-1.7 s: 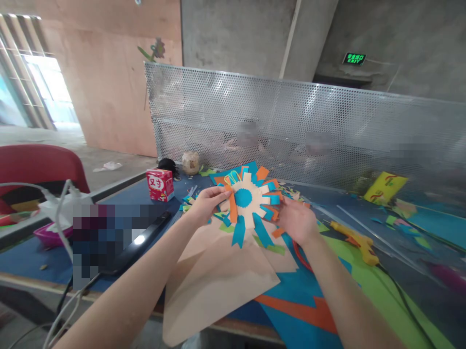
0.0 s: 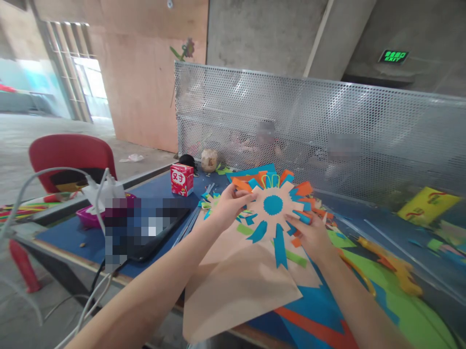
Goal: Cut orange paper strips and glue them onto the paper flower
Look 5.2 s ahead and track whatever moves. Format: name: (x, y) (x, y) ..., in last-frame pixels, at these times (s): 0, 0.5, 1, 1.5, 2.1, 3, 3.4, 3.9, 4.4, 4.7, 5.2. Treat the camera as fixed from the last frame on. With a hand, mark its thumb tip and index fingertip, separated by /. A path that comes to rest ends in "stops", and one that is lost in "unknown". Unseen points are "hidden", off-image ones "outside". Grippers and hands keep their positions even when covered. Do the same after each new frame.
paper flower with blue center and orange petals: (273, 206) (276, 223) (278, 229) (281, 235) (275, 221) (270, 219) (266, 211) (268, 211) (269, 213) (268, 213) (269, 225)
orange paper strip: (243, 185) (257, 192) (260, 197) (263, 198) (251, 192) (246, 193) (239, 191) (240, 193) (242, 193) (241, 192) (236, 192)
left hand: (257, 193)/(249, 188) (268, 209)/(266, 199) (271, 212)/(268, 205) (277, 216)/(268, 215) (264, 204)/(255, 208) (261, 202)/(254, 204) (255, 197)/(251, 201) (256, 200)/(251, 200) (258, 201)/(252, 202) (258, 201)/(254, 201) (247, 196)/(245, 196)
right hand: (285, 216)/(287, 208) (316, 208)/(308, 192) (291, 214)/(290, 197) (297, 209)/(296, 201) (300, 214)/(296, 203) (291, 220)/(289, 207) (296, 213)/(291, 206) (305, 206)/(301, 203) (321, 198)/(306, 202) (313, 205)/(304, 205) (331, 214)/(338, 214)

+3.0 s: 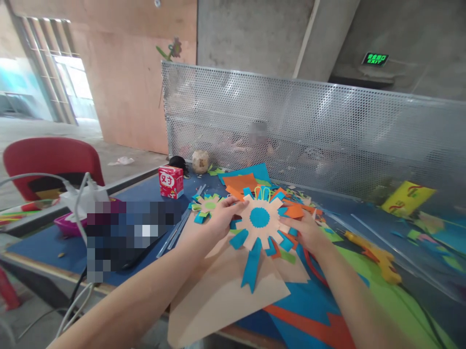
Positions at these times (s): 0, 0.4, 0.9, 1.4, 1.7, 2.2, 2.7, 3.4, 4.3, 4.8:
yellow hot glue gun: (376, 256) (376, 256) (376, 256) (376, 256) (376, 256) (376, 256) (337, 232) (289, 203) (287, 202) (300, 199)
left hand: (249, 202)/(243, 205) (244, 197)/(241, 201) (245, 200)/(241, 200) (247, 201)/(241, 203) (247, 201)/(243, 201) (237, 196)/(236, 196) (237, 196)/(236, 195) (248, 204)/(247, 205) stops
right hand: (279, 218)/(278, 206) (284, 211)/(280, 204) (293, 204)/(289, 201) (307, 196)/(293, 200) (300, 202)/(292, 203) (318, 211)/(325, 211) unknown

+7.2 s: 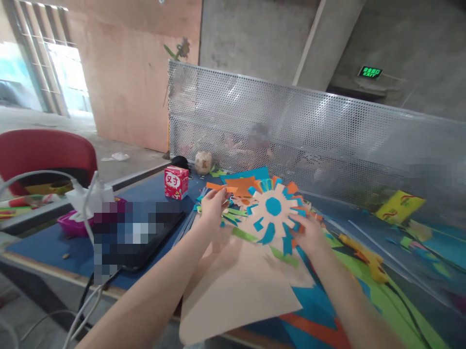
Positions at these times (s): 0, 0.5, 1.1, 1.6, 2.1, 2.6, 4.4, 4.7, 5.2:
paper flower with blue center and orange petals: (274, 207) (283, 213) (280, 213) (281, 211) (281, 210) (281, 211) (295, 217) (277, 211) (279, 210)
orange paper strip: (218, 187) (242, 193) (243, 194) (243, 193) (242, 193) (242, 192) (253, 234) (242, 191) (240, 191)
left hand: (230, 188)/(227, 188) (254, 197)/(253, 195) (258, 200)/(255, 200) (256, 194)/(251, 199) (253, 194)/(253, 195) (252, 194)/(255, 196) (279, 222)/(276, 216) (263, 202)/(256, 206) (261, 203)/(255, 206)
right hand: (289, 214)/(293, 208) (298, 218)/(302, 212) (298, 219)/(302, 211) (299, 218)/(304, 212) (297, 218)/(302, 210) (297, 218)/(303, 211) (305, 222)/(309, 215) (297, 220)/(303, 215) (295, 220)/(298, 215)

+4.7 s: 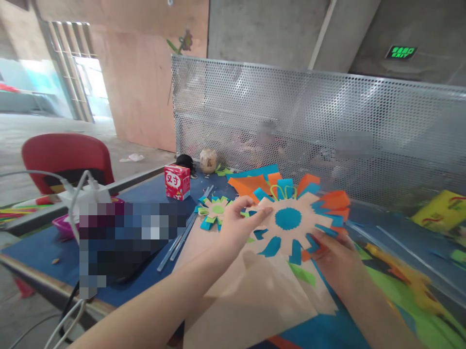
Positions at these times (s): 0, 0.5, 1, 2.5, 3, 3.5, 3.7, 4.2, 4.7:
paper flower with blue center and orange petals: (288, 219) (285, 218) (287, 218) (357, 199) (343, 202) (360, 259) (356, 277) (347, 272) (313, 211)
orange paper strip: (245, 192) (242, 193) (243, 191) (338, 160) (312, 164) (289, 301) (299, 332) (283, 325) (305, 178)
left hand: (270, 207)/(262, 211) (267, 207)/(260, 211) (264, 202)/(262, 211) (267, 206)/(267, 216) (296, 323)/(316, 305) (307, 270)/(302, 254) (320, 292)/(324, 308) (311, 282)/(324, 290) (259, 204)/(248, 191)
right hand: (313, 230)/(322, 222) (312, 230)/(315, 222) (313, 228)/(315, 217) (368, 219)/(379, 218) (366, 219)/(368, 216) (404, 245)/(389, 221) (394, 240)/(379, 230) (381, 241)/(368, 227) (340, 222)/(348, 216)

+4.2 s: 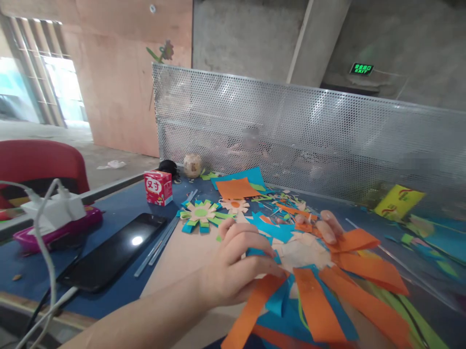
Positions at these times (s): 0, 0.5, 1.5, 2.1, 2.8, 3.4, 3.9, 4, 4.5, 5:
paper flower with blue center and orange petals: (304, 257) (284, 209) (279, 217) (271, 219) (270, 220) (272, 220) (277, 217) (290, 226) (310, 277) (281, 238)
orange paper strip: (251, 310) (276, 180) (270, 187) (255, 188) (252, 191) (253, 190) (262, 191) (258, 224) outside (272, 313)
left hand: (271, 267)/(281, 272) (233, 204)/(223, 193) (255, 226)/(243, 188) (252, 213)/(251, 208) (248, 215)/(248, 213) (246, 211)/(246, 206) (237, 201)/(245, 207) (240, 203)/(249, 210) (278, 265)/(283, 263) (260, 232)/(259, 224)
right hand: (332, 229)/(325, 219) (305, 217)/(312, 211) (298, 220)/(302, 211) (293, 221)/(294, 213) (291, 222)/(292, 213) (292, 222)/(295, 213) (301, 219)/(305, 209) (313, 218)/(315, 206) (337, 231)/(320, 212) (302, 223)/(303, 212)

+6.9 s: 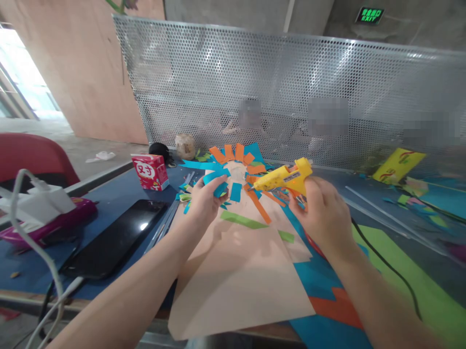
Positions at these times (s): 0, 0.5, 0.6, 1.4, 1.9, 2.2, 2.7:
orange paper strip: (258, 205) (257, 204) (257, 204) (254, 203) (256, 205) (254, 203) (250, 199)
right hand: (294, 196)/(302, 177) (294, 195)/(301, 177) (295, 196)/(302, 177) (296, 196)/(303, 178) (297, 195)/(300, 179) (299, 196)/(299, 179) (297, 197)/(295, 184)

